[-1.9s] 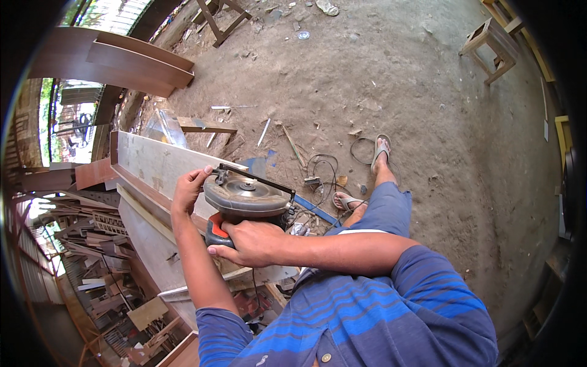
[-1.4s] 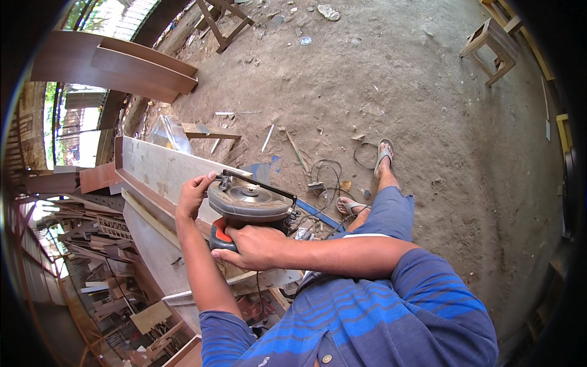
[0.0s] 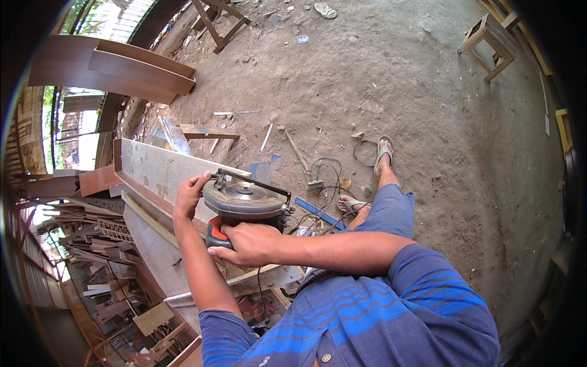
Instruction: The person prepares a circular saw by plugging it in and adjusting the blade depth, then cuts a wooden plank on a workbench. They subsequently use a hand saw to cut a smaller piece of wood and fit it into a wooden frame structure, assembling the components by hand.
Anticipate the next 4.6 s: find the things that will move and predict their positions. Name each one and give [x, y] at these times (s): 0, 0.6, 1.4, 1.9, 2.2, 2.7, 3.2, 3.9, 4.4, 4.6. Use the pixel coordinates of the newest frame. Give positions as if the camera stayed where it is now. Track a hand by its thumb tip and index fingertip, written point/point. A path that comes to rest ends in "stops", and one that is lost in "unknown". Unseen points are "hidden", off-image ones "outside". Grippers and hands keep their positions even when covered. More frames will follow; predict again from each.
red and grey circular saw: [243, 206] [237, 203] [230, 200] [224, 197] [220, 196] [203, 196] [218, 169] [299, 18] [210, 31] [176, 37]
left hand: [208, 172]/[213, 179] [203, 170]/[209, 179] [198, 171]/[203, 177] [192, 168]/[197, 175] [189, 167]/[194, 175] [168, 172]/[172, 178] [170, 171]/[160, 163] [247, 184]/[239, 182] [188, 189]/[188, 191] [172, 169]/[173, 171]
right hand: [213, 251]/[230, 238] [207, 247]/[224, 233] [199, 241]/[218, 230] [196, 240]/[213, 229] [193, 237]/[210, 228] [192, 246]/[200, 226] [244, 214]/[228, 188] [314, 25]/[307, 23] [213, 25]/[216, 26] [177, 30]/[178, 32]

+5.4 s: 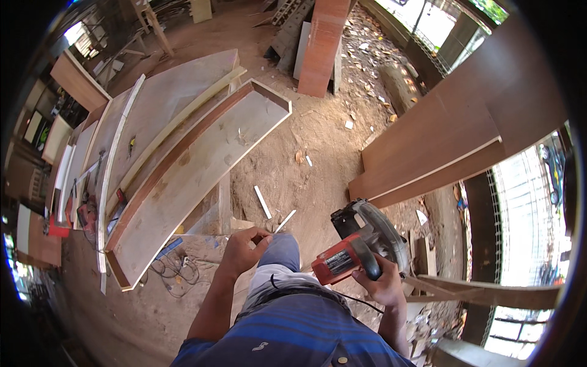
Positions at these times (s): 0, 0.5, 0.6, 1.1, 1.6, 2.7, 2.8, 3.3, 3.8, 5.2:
red and grey circular saw: [362, 246] [357, 134] [354, 119] [321, 80] [330, 88] [313, 109] [313, 109] [311, 107] [311, 129] [310, 105]
left hand: [269, 239]/[268, 235] [344, 123]/[331, 120] [351, 102]/[328, 104] [308, 70]/[287, 82] [307, 102]/[303, 118] [273, 126]/[286, 144] [273, 126]/[285, 144] [271, 124]/[286, 140] [270, 123]/[285, 139] [270, 118]/[285, 134]
right hand: [355, 273]/[361, 255] [363, 171]/[355, 154] [361, 155]/[351, 142] [341, 103]/[324, 101] [363, 88]/[350, 96] [335, 80]/[326, 97] [334, 78]/[326, 96] [329, 74]/[326, 96] unknown

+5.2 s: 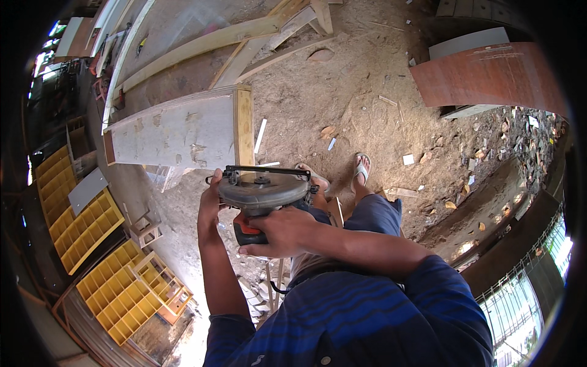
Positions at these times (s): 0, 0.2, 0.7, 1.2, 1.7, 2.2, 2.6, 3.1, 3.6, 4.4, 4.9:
red and grey circular saw: [262, 198] [262, 198] [260, 198] [260, 199] [258, 198] [257, 198] [255, 198] [249, 199] [244, 198] [236, 194] [243, 194]
left hand: [215, 169]/[232, 183] [215, 170]/[232, 184] [214, 169]/[231, 183] [214, 169]/[230, 183] [214, 168]/[229, 182] [212, 168]/[227, 182] [210, 168]/[225, 180] [207, 168]/[221, 180] [203, 170]/[218, 179] [198, 168]/[211, 182] [207, 162]/[218, 179]
right hand: [243, 253]/[256, 229] [243, 253]/[257, 230] [241, 254]/[255, 231] [239, 252]/[252, 229] [237, 252]/[252, 229] [235, 251]/[249, 229] [232, 251]/[247, 229] [229, 248]/[242, 227] [226, 247]/[240, 226] [222, 246]/[231, 220] [223, 242]/[230, 212]

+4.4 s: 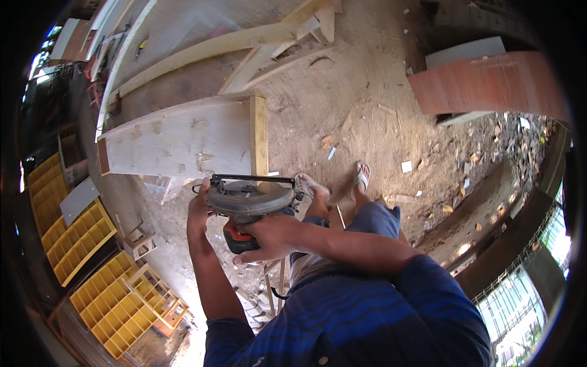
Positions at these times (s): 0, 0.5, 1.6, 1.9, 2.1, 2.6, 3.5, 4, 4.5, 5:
red and grey circular saw: [249, 207] [223, 238] [194, 254] [198, 250] [198, 252] [190, 256] [149, 278] [123, 289] [96, 278] [76, 242]
left hand: [205, 179]/[218, 195] [215, 173]/[225, 191] [217, 164]/[229, 183] [222, 162]/[231, 178] [222, 162]/[231, 171] [213, 164]/[217, 173] [195, 263]/[209, 259] [167, 268]/[175, 264] [156, 256]/[163, 252] [164, 240]/[170, 239]
right hand: [240, 263]/[246, 235] [241, 258]/[244, 227] [237, 247]/[246, 220] [241, 242]/[250, 218] [243, 239]/[251, 215] [241, 236]/[246, 218] [217, 286]/[213, 274] [169, 286]/[168, 278] [138, 261]/[137, 258] [112, 238]/[112, 230]

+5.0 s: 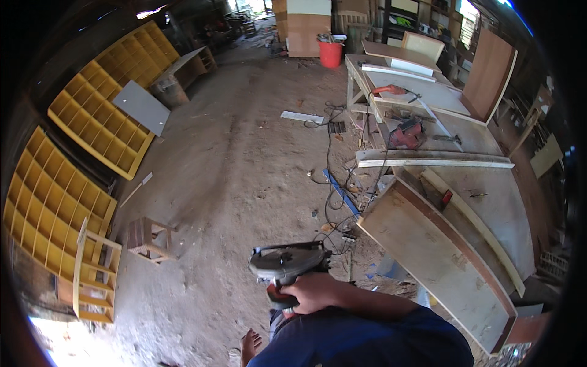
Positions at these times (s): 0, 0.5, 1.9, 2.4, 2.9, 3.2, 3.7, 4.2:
red and grey circular saw: [287, 270] [257, 126] [341, 48] [388, 58] [396, 80] [403, 84] [385, 64] [385, 64]
left hand: [250, 327]/[255, 331] [229, 220]/[227, 227] [283, 105]/[281, 107] [288, 118]/[285, 122] [302, 100]/[299, 105] [295, 96]/[291, 99] [299, 91]/[297, 95] [305, 72]/[302, 76]
right hand: [289, 315]/[283, 295] [258, 198]/[264, 191] [347, 61]/[353, 63] [390, 66]/[393, 67] [393, 100]/[394, 102] [400, 101]/[404, 103] [341, 73]/[346, 76] [327, 58]/[330, 61]

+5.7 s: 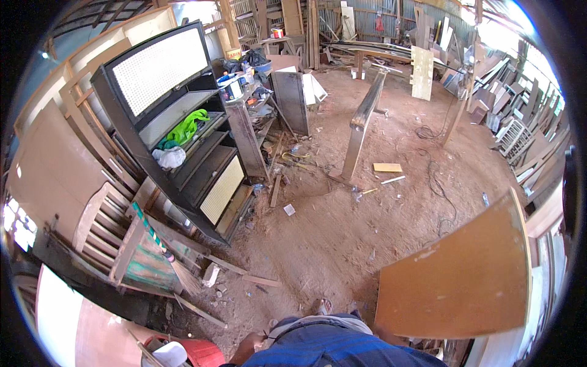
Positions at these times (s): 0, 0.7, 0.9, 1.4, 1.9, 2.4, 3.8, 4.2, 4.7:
grey wooden cabinet door: [291, 103] [291, 103] [291, 103] [291, 103] [291, 103] [291, 103] [292, 94] [298, 93] [298, 93]
left hand: [271, 337]/[268, 336] [273, 226]/[270, 228] [276, 178]/[274, 183] [279, 172]/[277, 177] [299, 139]/[297, 144] [297, 83]/[289, 86] [299, 77]/[290, 83] [314, 91]/[309, 101] [355, 136]/[360, 142]
right hand: [367, 328]/[370, 327] [360, 233]/[360, 234] [361, 229]/[362, 231] [330, 127]/[332, 128] [316, 82]/[318, 81] [308, 79]/[304, 83] [328, 96]/[327, 100] [330, 99]/[328, 102] [320, 106]/[317, 108]

